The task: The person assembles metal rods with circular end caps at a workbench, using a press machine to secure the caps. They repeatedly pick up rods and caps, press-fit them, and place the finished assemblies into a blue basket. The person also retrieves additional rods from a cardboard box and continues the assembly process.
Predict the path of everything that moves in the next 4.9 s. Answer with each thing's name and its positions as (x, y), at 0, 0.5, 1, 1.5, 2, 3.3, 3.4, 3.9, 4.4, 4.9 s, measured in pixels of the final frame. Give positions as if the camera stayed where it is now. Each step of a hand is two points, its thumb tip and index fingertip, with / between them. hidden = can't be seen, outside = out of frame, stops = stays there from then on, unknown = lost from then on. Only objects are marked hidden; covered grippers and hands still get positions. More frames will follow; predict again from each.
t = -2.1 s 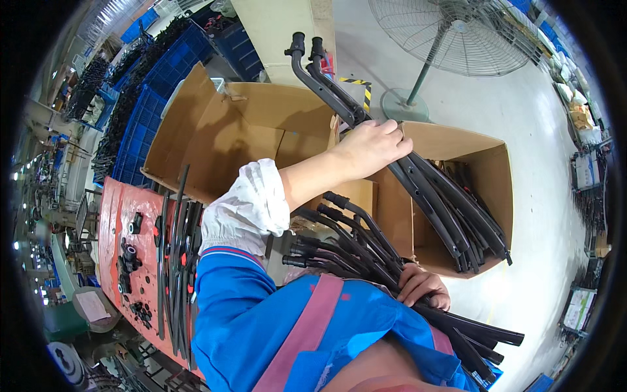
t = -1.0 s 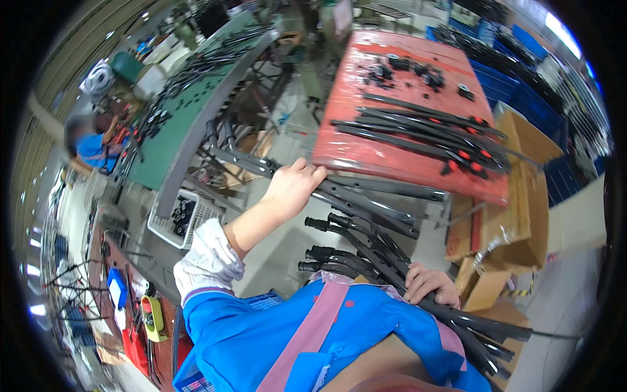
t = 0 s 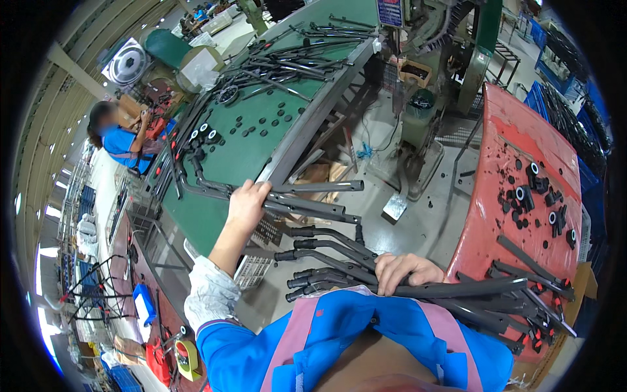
small bunch of bent black metal rods: (269, 200) (304, 77) (332, 42) (334, 44) (334, 44) hidden hidden hidden hidden hidden
large bundle of bent black metal rods: (402, 284) (367, 141) (352, 96) (361, 90) (372, 93) (365, 145) (348, 154) (248, 229) (203, 248) (225, 169)
single bent black metal rod: hidden hidden hidden (333, 47) (275, 102) (266, 119) stops
left hand: (259, 200)/(268, 187) (296, 72)/(304, 66) (326, 38)/(329, 36) (329, 42)/(331, 40) (272, 97)/(278, 90) unknown
right hand: (416, 282)/(387, 296) (387, 139)/(363, 147) (364, 90)/(348, 101) (372, 84)/(356, 95) (392, 87)/(374, 98) (383, 133)/(370, 155) (365, 138)/(355, 162) (239, 235)/(251, 251) (200, 264)/(209, 274) (208, 164)/(208, 171)

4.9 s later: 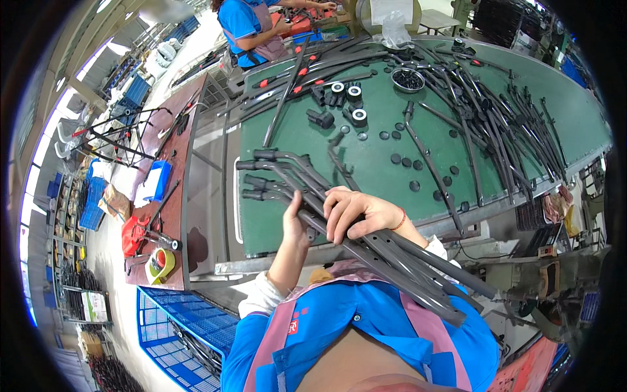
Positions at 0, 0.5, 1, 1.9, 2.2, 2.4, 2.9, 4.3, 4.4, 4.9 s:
large bundle of bent black metal rods: (358, 235) (367, 200) (372, 201) (358, 193) (358, 185) (356, 189) (351, 187) (358, 168) stops
left hand: (293, 192)/(317, 191) (337, 173)/(352, 179) (343, 168)/(351, 174) (329, 191)/(320, 187) (343, 199)/(336, 189) (328, 189)/(323, 179) (323, 189)/(310, 166) (448, 252)/(452, 242) (454, 240)/(457, 231) (472, 193)/(475, 187)
right hand: (348, 243)/(339, 244) (378, 194)/(370, 192) (431, 221)/(412, 206) (386, 241)/(404, 226) (373, 240)/(386, 219) (435, 200)/(457, 176) (419, 245)/(429, 238) (536, 300)/(539, 298) (539, 295)/(542, 293) (546, 287)/(546, 288)

